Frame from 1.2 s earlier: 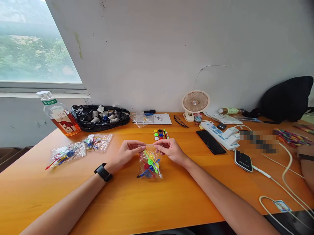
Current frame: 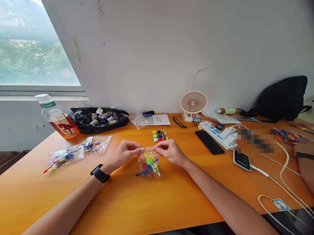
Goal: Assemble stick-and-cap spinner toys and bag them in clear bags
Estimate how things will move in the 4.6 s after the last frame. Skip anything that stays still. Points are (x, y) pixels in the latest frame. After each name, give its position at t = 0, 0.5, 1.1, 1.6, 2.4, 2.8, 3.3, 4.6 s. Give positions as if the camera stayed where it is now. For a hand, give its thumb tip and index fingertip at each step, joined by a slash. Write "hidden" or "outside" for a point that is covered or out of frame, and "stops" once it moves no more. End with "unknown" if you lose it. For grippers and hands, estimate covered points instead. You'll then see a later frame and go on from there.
clear bag of colorful spinners: (148, 163) (144, 162) (102, 141) (111, 143) stops
left hand: (145, 150)/(144, 152) (144, 146)/(143, 145) (126, 135)/(127, 134) (133, 147)/(133, 148) (143, 153)/(147, 145) (145, 160)/(149, 146) (144, 156)/(150, 146) (140, 147)/(146, 145)
right hand: (152, 148)/(153, 152) (152, 148)/(151, 150) (161, 139)/(160, 141) (167, 138)/(165, 139) (165, 139)/(164, 140) (165, 139)/(165, 141) (166, 137)/(165, 139) (167, 138)/(158, 134)

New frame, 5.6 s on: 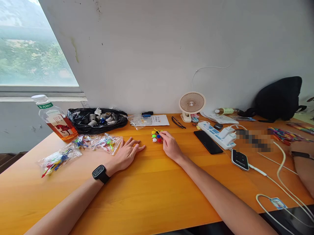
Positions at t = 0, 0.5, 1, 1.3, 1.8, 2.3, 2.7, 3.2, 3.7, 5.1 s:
yellow stick: (158, 132) (158, 133) (157, 134) (156, 134) (154, 144) (156, 152) (159, 150) (152, 151) (152, 157) (154, 158)
yellow cap: (153, 133) (153, 133) (153, 132) (152, 133) (146, 142) (150, 157) (153, 159) stops
left hand: (139, 146)/(146, 147) (140, 148)/(147, 146) (139, 148)/(147, 145) (139, 147)/(147, 145) (139, 147)/(147, 145) (139, 147)/(146, 146) (139, 147)/(145, 147) (146, 154)/(145, 156) (147, 158)/(145, 160) (151, 165)/(156, 162)
right hand: (164, 138)/(156, 135) (162, 139)/(156, 136) (162, 138)/(156, 137) (160, 139)/(155, 138) (155, 144)/(155, 149) (156, 145)/(165, 150) (158, 137)/(166, 148) (154, 145)/(158, 151) (157, 157)/(157, 155) (155, 161)/(157, 159)

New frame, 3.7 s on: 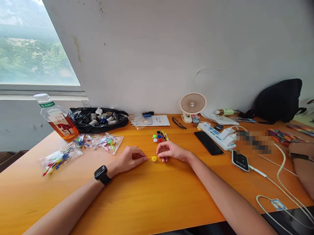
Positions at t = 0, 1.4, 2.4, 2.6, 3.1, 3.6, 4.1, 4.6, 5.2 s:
yellow stick: (153, 157) (155, 158) (155, 160) (155, 160) (155, 160) (155, 160) (155, 160) (155, 160) (143, 149)
yellow cap: (154, 159) (154, 159) (155, 160) (155, 160) (155, 160) (155, 160) (155, 160) (155, 161) (142, 150)
left hand: (148, 158)/(146, 160) (152, 164)/(157, 162) (136, 139)/(140, 152) (131, 138)/(136, 159) (129, 136)/(139, 158) (144, 148)/(142, 156) (146, 153)/(143, 158) (148, 157)/(147, 155) (143, 154)/(135, 157)
right hand: (158, 157)/(158, 155) (156, 161)/(158, 159) (166, 141)/(168, 141) (165, 142)/(167, 143) (168, 141)/(169, 143) (170, 136)/(167, 131) (169, 135)/(165, 132) (167, 135)/(165, 134) (166, 137)/(165, 137)

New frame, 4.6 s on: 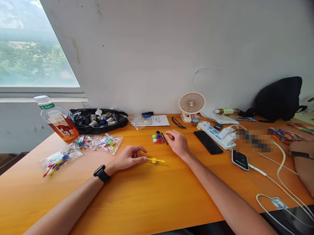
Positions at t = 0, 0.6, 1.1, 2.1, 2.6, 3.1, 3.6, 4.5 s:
yellow stick: (155, 160) (143, 150) (134, 148) (134, 136) stops
yellow cap: (154, 161) (142, 150) (133, 151) (133, 137) stops
red stick: (163, 138) (167, 136) (168, 138) (154, 154) (152, 156) (149, 155) (150, 155) (151, 157)
red cap: (159, 140) (159, 140) (159, 140) (150, 157) stops
left hand: (147, 158)/(146, 156) (142, 155)/(134, 157) (141, 150)/(139, 152) (148, 159)/(150, 149) (149, 160)/(150, 157) (149, 160)/(151, 155) (149, 160)/(153, 156) (149, 160)/(151, 160)
right hand: (166, 134)/(165, 134) (166, 137)/(164, 137) (167, 137)/(166, 140) (157, 151)/(159, 152) (151, 155)/(150, 157) (150, 156)/(151, 154) (151, 155)/(154, 153) (150, 154)/(154, 153)

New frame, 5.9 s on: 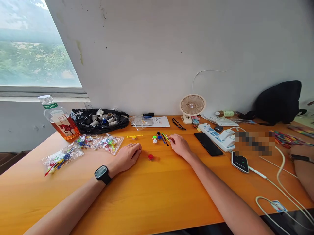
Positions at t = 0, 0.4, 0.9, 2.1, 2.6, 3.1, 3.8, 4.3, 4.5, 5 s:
red stick: (151, 157) (151, 157) (151, 157) (151, 157) (151, 157) (151, 157) (142, 139) (138, 141) stops
white stick: (168, 138) (170, 137) (170, 129) (160, 139) (160, 140) (159, 152) (156, 155) (155, 154) (154, 154) (148, 156)
white cap: (155, 141) (155, 141) (155, 141) (155, 141) (156, 141) (155, 157) (151, 159) (149, 157) stops
left hand: (140, 150)/(140, 153) (140, 150)/(140, 152) (140, 151)/(140, 153) (140, 151)/(140, 152) (140, 151)/(140, 152) (141, 149)/(141, 151) (145, 153)/(146, 144) (146, 154)/(147, 149) (149, 159)/(151, 153) (149, 159)/(152, 151)
right hand: (171, 140)/(168, 140) (172, 139)/(171, 140) (171, 134)/(167, 133) (163, 141)/(159, 140) (164, 141)/(161, 141) (162, 150)/(161, 153) (159, 153)/(157, 157) (158, 153)/(158, 153) (158, 151)/(157, 152) (153, 154)/(154, 151)

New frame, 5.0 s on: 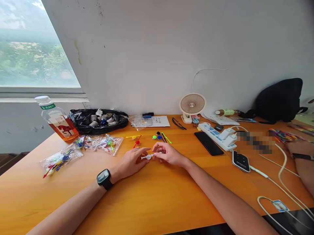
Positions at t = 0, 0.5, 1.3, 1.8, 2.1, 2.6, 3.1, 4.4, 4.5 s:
left hand: (149, 160)/(152, 151) (150, 159)/(151, 157) (151, 160)/(152, 160) (146, 152)/(145, 148) (140, 145)/(141, 142) (140, 145)/(142, 141) (141, 145)/(142, 142) stops
right hand: (153, 154)/(154, 152) (149, 157)/(154, 152) (151, 155)/(155, 152) (164, 138)/(165, 148) (169, 136)/(170, 140) (163, 145)/(161, 143) (164, 146)/(163, 143) stops

